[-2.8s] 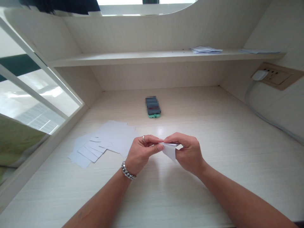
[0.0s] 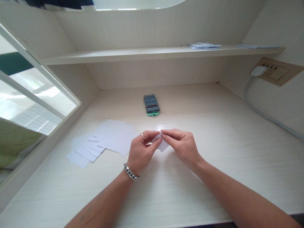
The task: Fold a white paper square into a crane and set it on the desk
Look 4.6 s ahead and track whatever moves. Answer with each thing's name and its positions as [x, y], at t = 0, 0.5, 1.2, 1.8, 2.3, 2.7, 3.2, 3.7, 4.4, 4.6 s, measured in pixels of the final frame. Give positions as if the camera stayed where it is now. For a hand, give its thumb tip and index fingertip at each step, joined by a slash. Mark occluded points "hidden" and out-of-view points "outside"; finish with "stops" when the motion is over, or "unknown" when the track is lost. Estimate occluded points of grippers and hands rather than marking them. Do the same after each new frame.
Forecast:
folded white paper square: [162, 142] [163, 143] [164, 139] [163, 136] [162, 137] [162, 139] [165, 137] [163, 140] [162, 143] [165, 145]
left hand: [162, 140]/[161, 135] [164, 141]/[161, 135] [168, 144]/[160, 133] [167, 145]/[159, 136] [165, 141]/[158, 145] [163, 139]/[156, 145] [151, 128]/[152, 135] [160, 136]/[157, 143] [164, 140]/[159, 142] [165, 143]/[161, 145]
right hand: [162, 136]/[159, 132] [161, 137]/[161, 132] [165, 132]/[167, 127] [164, 134]/[167, 127] [164, 134]/[167, 127] [162, 136]/[165, 129] [165, 133]/[169, 127] [163, 136]/[166, 130] stops

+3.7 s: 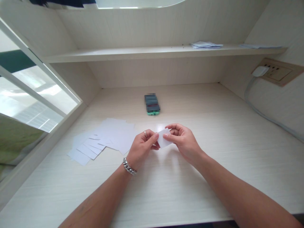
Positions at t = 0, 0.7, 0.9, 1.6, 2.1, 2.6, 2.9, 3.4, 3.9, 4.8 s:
folded white paper square: [163, 139] [163, 141] [165, 143] [159, 134] [159, 135] [159, 136] [159, 136] [160, 136] [157, 134] [159, 139]
left hand: [161, 134]/[158, 141] [164, 138]/[159, 141] [165, 141]/[162, 144] [160, 134]/[158, 136] [161, 135]/[160, 139] [161, 134]/[159, 138] [161, 134]/[159, 138] [163, 134]/[161, 137] [159, 133]/[157, 137] [158, 133]/[156, 136]
right hand: [164, 134]/[166, 128] [162, 135]/[164, 130] [163, 135]/[165, 130] [160, 141]/[162, 131] [158, 140]/[162, 141] [161, 133]/[164, 139] [162, 133]/[166, 135] [165, 131]/[168, 135] [175, 122]/[177, 126] [163, 132]/[165, 135]

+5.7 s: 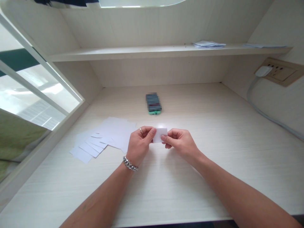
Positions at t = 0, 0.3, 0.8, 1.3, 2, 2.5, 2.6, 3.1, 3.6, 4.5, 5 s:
folded white paper square: [160, 135] [161, 137] [163, 133] [163, 132] [161, 139] [161, 142] [160, 141] [163, 135] [160, 133] [158, 139] [163, 141]
left hand: [158, 130]/[157, 131] [163, 135]/[159, 137] [163, 135]/[163, 133] [157, 132]/[158, 127] [162, 136]/[158, 133] [161, 136]/[156, 132] [160, 135]/[157, 131] [166, 137]/[163, 137] [161, 134]/[160, 136] [152, 126]/[151, 129] [164, 136]/[161, 136]
right hand: [160, 137]/[164, 141] [163, 133]/[164, 138] [165, 129]/[167, 134] [166, 129]/[166, 134] [164, 133]/[164, 136] [162, 136]/[164, 138] [162, 136]/[164, 139] [166, 131]/[168, 133] [159, 136]/[164, 140] [161, 143]/[164, 145] [164, 136]/[165, 138]

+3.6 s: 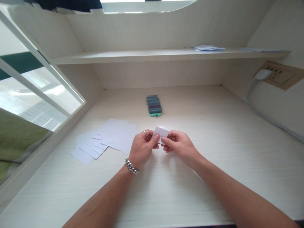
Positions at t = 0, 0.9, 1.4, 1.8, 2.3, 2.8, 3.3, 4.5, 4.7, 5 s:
folded white paper square: [161, 134] [159, 141] [164, 143] [161, 143] [162, 146] [162, 148] [161, 148] [160, 146] stops
left hand: [162, 136]/[160, 138] [153, 128]/[152, 130] [165, 138]/[162, 138] [162, 139]/[160, 138] [161, 142]/[160, 140] [159, 144]/[161, 143] [158, 144]/[161, 145] [162, 140]/[159, 134] [162, 140]/[159, 133] [159, 137]/[158, 132]
right hand: [160, 138]/[164, 141] [161, 145]/[165, 147] [165, 137]/[166, 140] [160, 138]/[160, 139] [163, 142]/[160, 138] [164, 145]/[163, 143] [164, 141]/[161, 143] stops

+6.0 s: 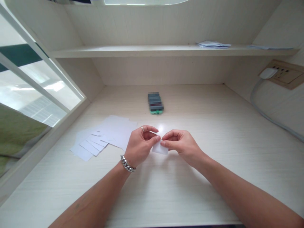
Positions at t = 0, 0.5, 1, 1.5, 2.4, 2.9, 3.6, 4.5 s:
folded white paper square: [160, 146] [160, 145] [160, 144] [161, 143] [157, 140] [157, 139] [157, 138] [161, 143]
left hand: [163, 137]/[158, 132] [164, 138]/[157, 131] [162, 136]/[159, 129] [163, 138]/[158, 132] [160, 132]/[151, 126] [159, 131]/[149, 125] [158, 129]/[148, 124] [164, 135]/[162, 138]

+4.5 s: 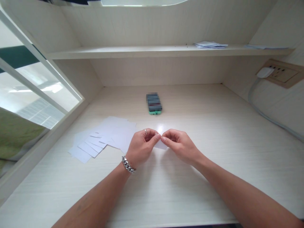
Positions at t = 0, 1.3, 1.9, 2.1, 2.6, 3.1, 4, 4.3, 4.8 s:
folded white paper square: [160, 143] [162, 150] [162, 136] [159, 132] [161, 136] [160, 141] [160, 143] stops
left hand: [162, 135]/[161, 139] [159, 144]/[159, 148] [163, 139]/[160, 142] [166, 139]/[160, 141] [165, 139]/[162, 136] [165, 140]/[163, 137] [163, 140]/[163, 141] stops
right hand: [162, 138]/[162, 142] [164, 143]/[165, 147] [165, 133]/[165, 136] [162, 134]/[163, 136] [164, 134]/[165, 135] [162, 138]/[164, 139] [165, 139]/[164, 137] [165, 139]/[166, 137] [167, 140]/[166, 138]

